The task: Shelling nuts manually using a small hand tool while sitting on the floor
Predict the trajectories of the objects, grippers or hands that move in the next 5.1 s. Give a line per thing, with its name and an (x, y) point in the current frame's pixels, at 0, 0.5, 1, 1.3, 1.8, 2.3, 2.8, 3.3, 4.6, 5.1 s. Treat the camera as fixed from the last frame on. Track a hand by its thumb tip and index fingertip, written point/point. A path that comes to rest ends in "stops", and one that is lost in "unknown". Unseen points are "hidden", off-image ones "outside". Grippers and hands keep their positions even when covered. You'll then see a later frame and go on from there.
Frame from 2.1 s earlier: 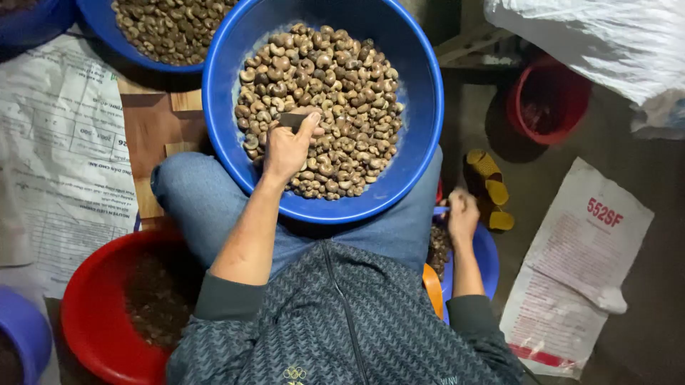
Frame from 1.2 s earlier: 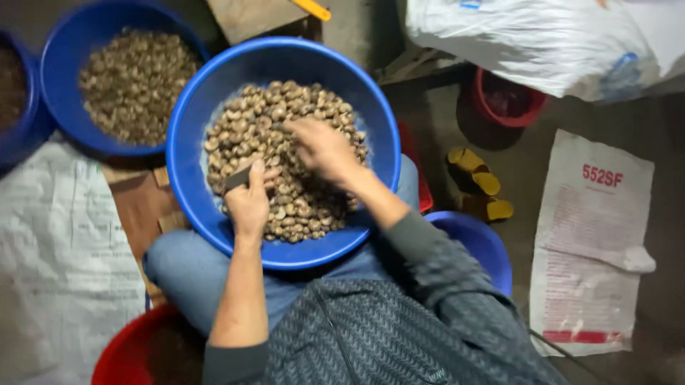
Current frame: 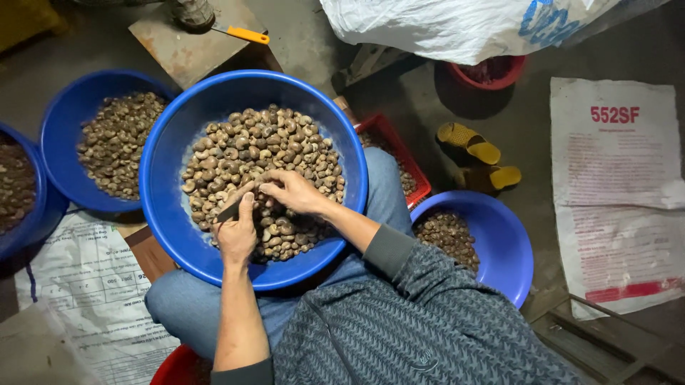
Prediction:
right hand: (266, 188)/(260, 184) (260, 192)/(261, 186) (260, 195)/(260, 184) (259, 194)/(259, 187) (261, 194)/(261, 190) (258, 194)/(260, 189) (259, 194)/(263, 188) (419, 162)/(421, 151) (268, 191)/(261, 179) (260, 199)/(259, 184)

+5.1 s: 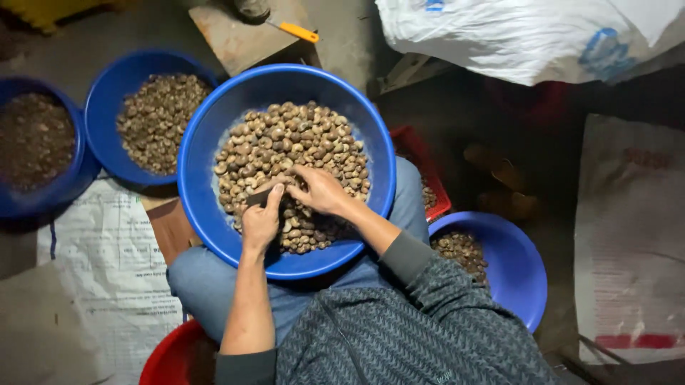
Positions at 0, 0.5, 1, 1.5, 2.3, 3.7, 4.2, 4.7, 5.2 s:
small dark shelling blade: (258, 198) (263, 195) (258, 195) (251, 195) (250, 195) (249, 193) (241, 196) stops
left hand: (285, 181)/(287, 186) (287, 187)/(289, 183) (281, 185)/(282, 181) (274, 184)/(276, 182) (277, 184)/(277, 182) (270, 180)/(272, 177) (259, 183)/(262, 177) (252, 180)/(256, 175) (256, 184)/(261, 181)
right hand: (291, 190)/(291, 176) (293, 193)/(290, 172) (293, 192)/(288, 172) (290, 192)/(287, 173) (290, 186)/(288, 172) (456, 224)/(462, 226) (372, 159)/(367, 144) (291, 190)/(280, 183) (288, 197)/(279, 179)

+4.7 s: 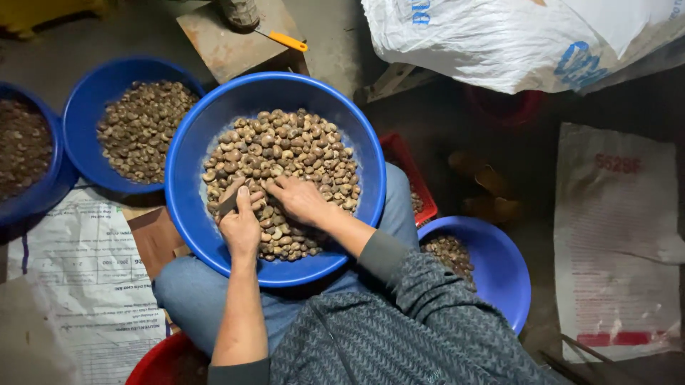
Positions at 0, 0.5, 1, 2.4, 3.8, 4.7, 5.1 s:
small dark shelling blade: (228, 204) (230, 203) (241, 202) (232, 205) (244, 191) (251, 199) (249, 198)
left hand: (243, 183)/(246, 178) (247, 187)/(251, 184) (259, 187)/(264, 190) (261, 188)/(261, 184) (260, 179)/(263, 172) (274, 179)/(276, 186) (273, 181)/(274, 183)
right hand: (281, 193)/(270, 187) (278, 201)/(269, 183) (277, 177)/(273, 166) (278, 187)/(271, 172) (402, 159)/(402, 147) (285, 191)/(288, 182) (282, 190)/(279, 177)

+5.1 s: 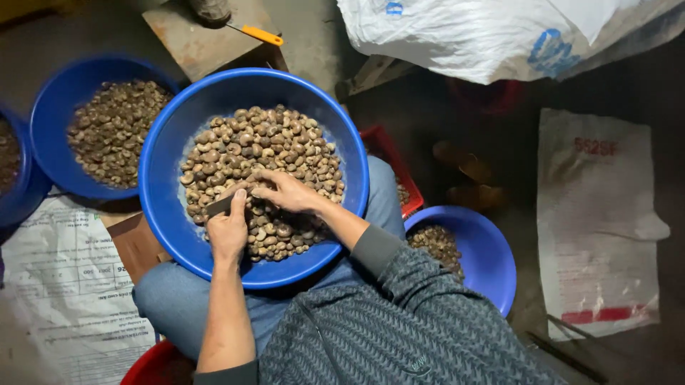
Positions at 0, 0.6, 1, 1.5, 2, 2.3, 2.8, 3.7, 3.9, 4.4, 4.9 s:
right hand: (255, 194)/(251, 181) (258, 187)/(254, 175) (256, 193)/(256, 180) (256, 190)/(255, 177) (254, 200)/(258, 182) (255, 201)/(261, 185) (256, 200)/(260, 184) (266, 196)/(270, 181) (262, 195)/(263, 179) (257, 199)/(260, 182) (261, 198)/(263, 185)

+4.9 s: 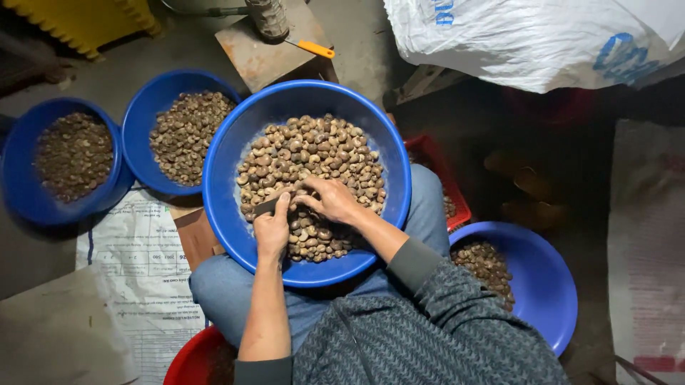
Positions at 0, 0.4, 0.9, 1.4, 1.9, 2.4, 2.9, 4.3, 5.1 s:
right hand: (301, 200)/(304, 188) (418, 163)/(419, 157) (474, 233)/(482, 232) (325, 207)/(322, 197) (317, 226)/(312, 223) (319, 226)/(311, 208) (297, 194)/(294, 177) (296, 194)/(290, 178) (296, 203)/(291, 179)

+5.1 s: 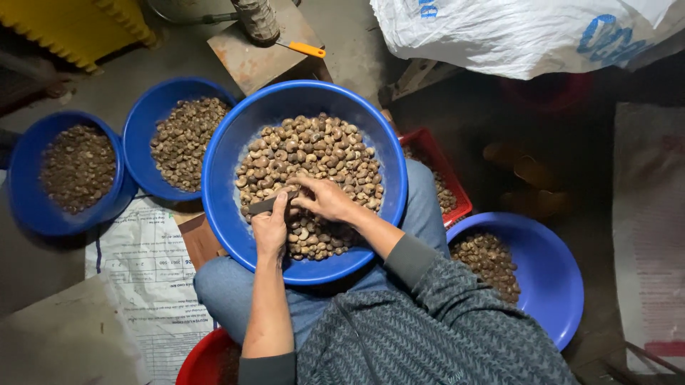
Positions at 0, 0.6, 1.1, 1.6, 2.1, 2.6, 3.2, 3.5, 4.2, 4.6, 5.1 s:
left hand: (284, 190)/(288, 195) (286, 191)/(288, 200) (290, 194)/(295, 199) (293, 198)/(299, 204) (292, 198)/(295, 196) (282, 195)/(290, 196) (288, 186)/(294, 188) (285, 186)/(289, 182) (277, 189)/(281, 181) (284, 190)/(285, 188) (290, 190)/(290, 186)
right hand: (295, 205)/(290, 181) (296, 208)/(294, 189) (299, 205)/(299, 192) (298, 206)/(299, 191) (296, 207)/(296, 191) (324, 184)/(319, 173) (489, 234)/(499, 233) (472, 180)/(474, 171) (311, 175)/(306, 172) (296, 188)/(301, 187) (299, 191)/(295, 179)

